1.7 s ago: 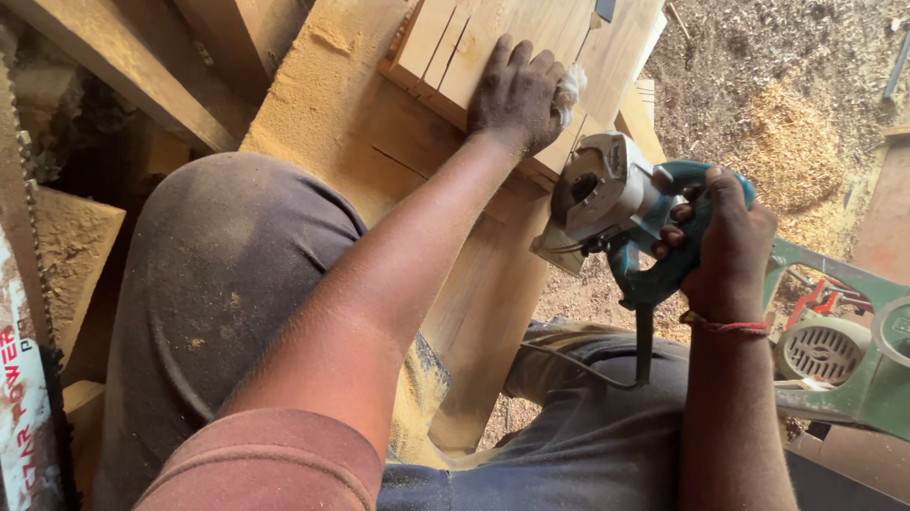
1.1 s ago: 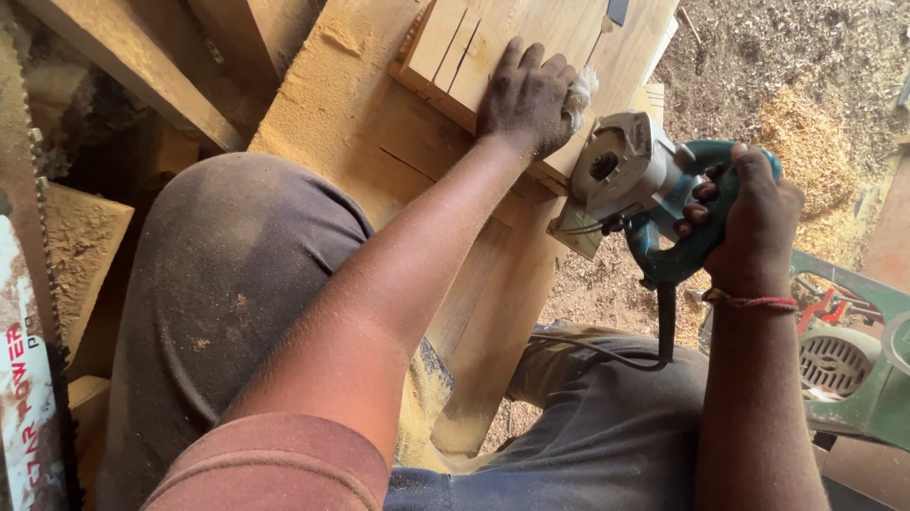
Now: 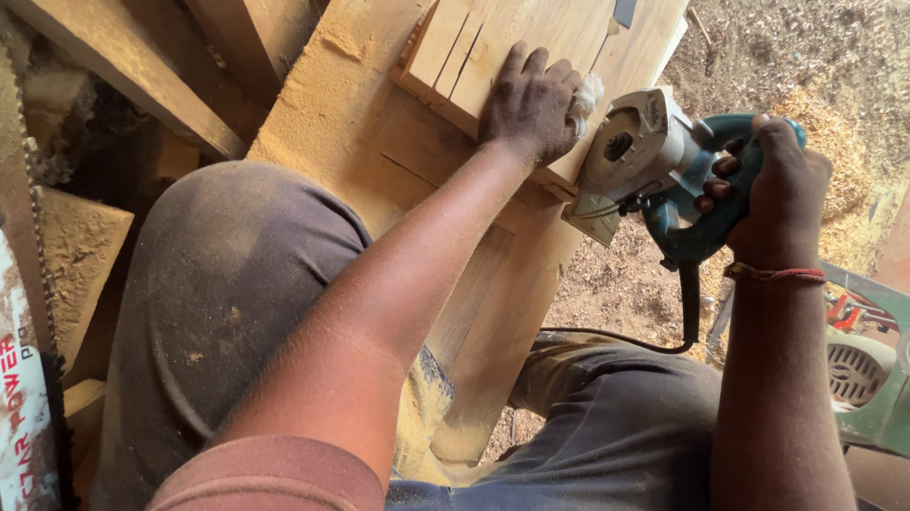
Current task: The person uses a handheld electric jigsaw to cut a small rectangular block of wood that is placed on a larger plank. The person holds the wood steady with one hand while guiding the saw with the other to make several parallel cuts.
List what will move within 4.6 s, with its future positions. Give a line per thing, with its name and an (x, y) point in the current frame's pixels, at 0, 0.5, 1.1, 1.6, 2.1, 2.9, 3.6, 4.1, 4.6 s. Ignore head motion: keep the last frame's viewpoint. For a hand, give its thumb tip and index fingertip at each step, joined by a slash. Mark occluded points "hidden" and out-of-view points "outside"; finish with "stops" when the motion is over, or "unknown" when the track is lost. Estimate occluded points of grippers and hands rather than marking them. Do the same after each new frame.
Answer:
teal handheld electric saw: (671, 170) (704, 108) (686, 244) (717, 110) (838, 255) (752, 281) (749, 244) (742, 252) (756, 293)
short grooved wooden block: (509, 92) (509, 92) (509, 92) (509, 92) (542, 93) (645, 140) stops
left hand: (579, 100)/(565, 88) (580, 98)/(565, 94) (571, 84)/(553, 86) (572, 113)/(563, 103) (510, 66)/(491, 41) outside outside outside outside
right hand: (765, 121)/(741, 135) (811, 49)/(783, 68) (770, 196)/(742, 209) (813, 60)/(789, 75) outside/(908, 264) (781, 239)/(768, 244) (773, 248)/(764, 241) (759, 278)/(757, 255) (791, 296)/(788, 274)

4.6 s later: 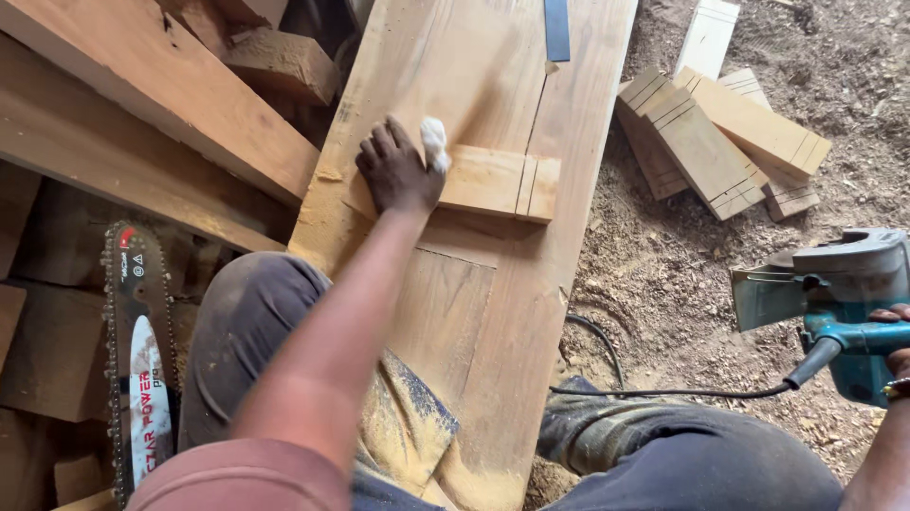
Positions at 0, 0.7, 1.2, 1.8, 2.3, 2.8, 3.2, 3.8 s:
teal handheld electric saw: (839, 305) (809, 251) (657, 269) (517, 328) (556, 349) (524, 317) (522, 358) (620, 348)
longer rectangular wooden block: (448, 97) (419, 174) (424, 186) (467, 190) stops
left hand: (428, 145)/(383, 118) (442, 169)/(422, 144) (457, 177)/(443, 151) (457, 413)/(497, 403) (517, 396)/(557, 377) (518, 388)/(532, 341) (504, 370)/(563, 357) (496, 351)/(531, 342)
right hand: (895, 299)/(881, 268) outside/(902, 235) (768, 230)/(735, 251) (600, 331)/(599, 350) (621, 356)/(592, 365) (608, 327)/(608, 354) (643, 334)/(635, 381) (696, 399)/(661, 383)

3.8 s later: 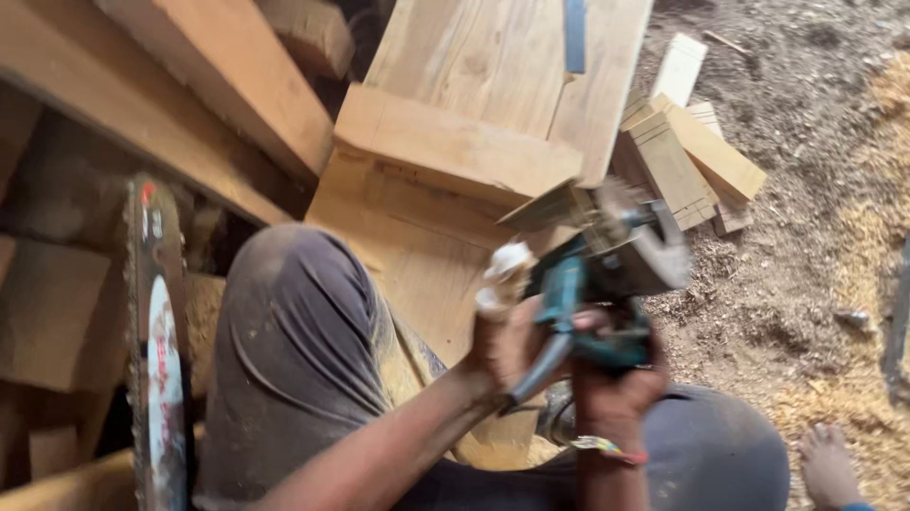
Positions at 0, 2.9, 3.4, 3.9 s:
teal handheld electric saw: (597, 270) (554, 198) (552, 193) (558, 185)
right hand: (650, 323)/(623, 310) (594, 146)/(589, 158) (594, 141)/(593, 156) (602, 133)/(600, 146)

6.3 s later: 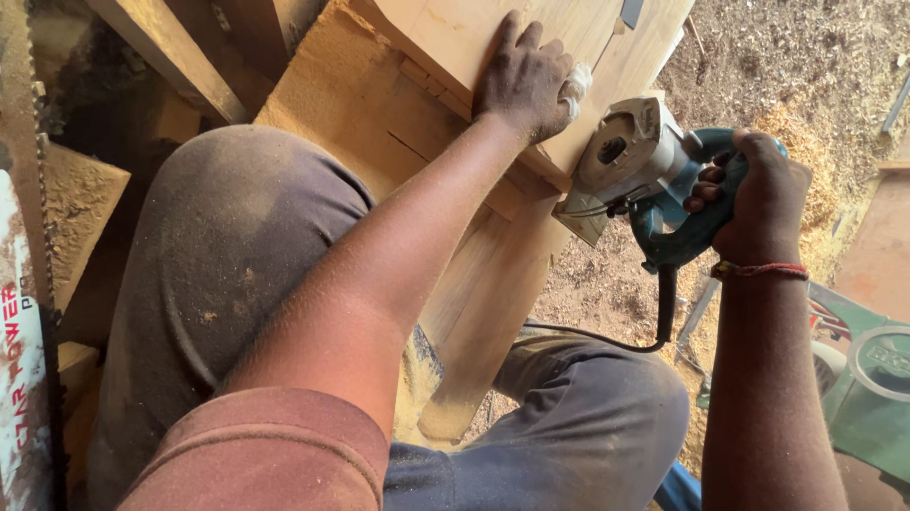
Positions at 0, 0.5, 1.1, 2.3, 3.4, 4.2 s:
teal handheld electric saw: (654, 173) (744, 92) (647, 265) (773, 285) (697, 224) (715, 219)
longer rectangular wooden block: (483, 68) (483, 68) (483, 68) (548, 30) (483, 48) (418, 58)
left hand: (571, 81)/(553, 72) (568, 91)/(560, 76) (565, 113)/(555, 104) (575, 53)/(565, 29) (551, 88)/(542, 66) outside
right hand: (745, 135)/(728, 147) (845, 71)/(815, 87) (719, 238)/(698, 246) (854, 291)/(833, 299) (793, 203)/(764, 212) (829, 221)/(796, 229)

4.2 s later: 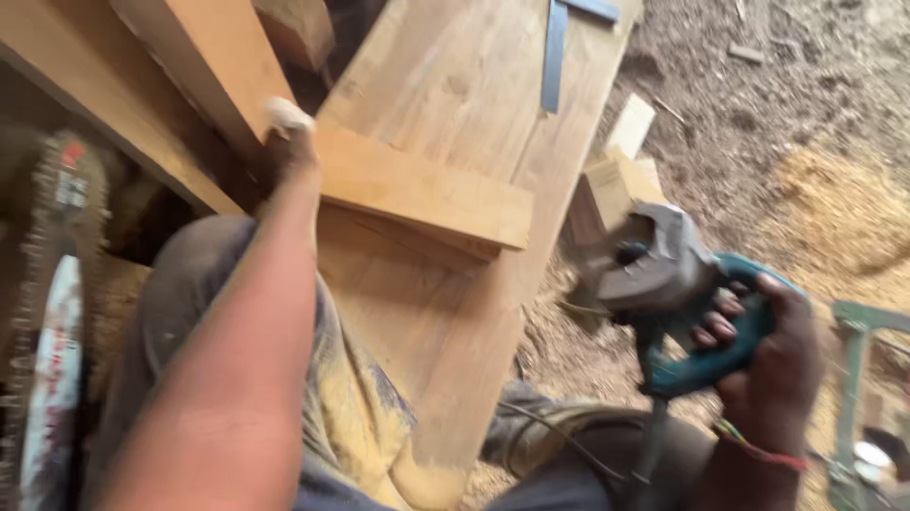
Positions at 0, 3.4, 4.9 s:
teal handheld electric saw: (671, 291) (527, 269) (556, 231)
left hand: (316, 97)/(298, 103) (483, 184)/(474, 171) (486, 189)/(475, 172)
right hand: (783, 280)/(756, 292) (579, 230)/(575, 242) (609, 184)/(604, 195)

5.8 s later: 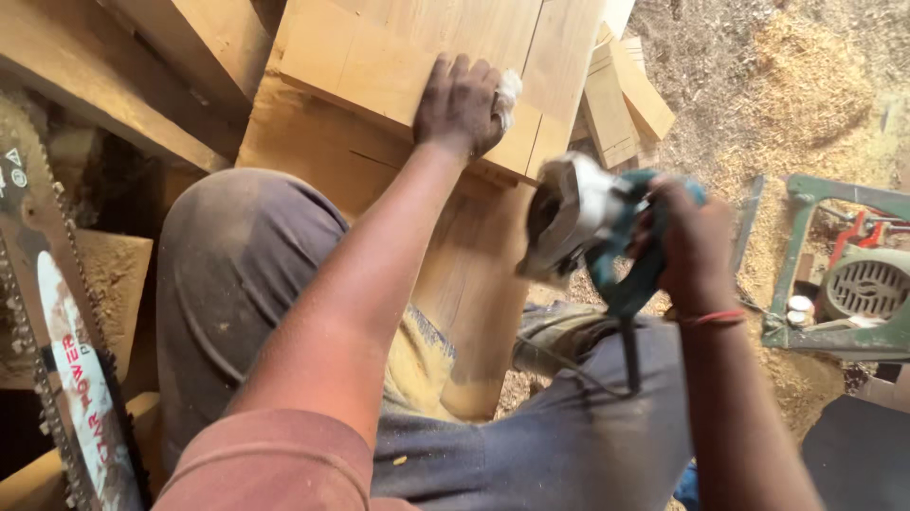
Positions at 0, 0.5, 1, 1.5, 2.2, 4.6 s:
teal handheld electric saw: (597, 230) (620, 148) (705, 136) (718, 159) (618, 175) (498, 168)
longer rectangular wooden block: (419, 92) (419, 92) (393, 59) (367, 48) (358, 45) (372, 52)
left hand: (502, 91)/(492, 82) (495, 105)/(484, 92) (344, 145)/(426, 130) (421, 35)/outside (422, 52)/(412, 32) (437, 40)/(416, 19)
right hand: (669, 175)/(656, 188) (697, 89)/(684, 102) (788, 140)/(772, 144) (792, 170)/(777, 170) (704, 148)/(692, 165) (590, 122)/(540, 137)

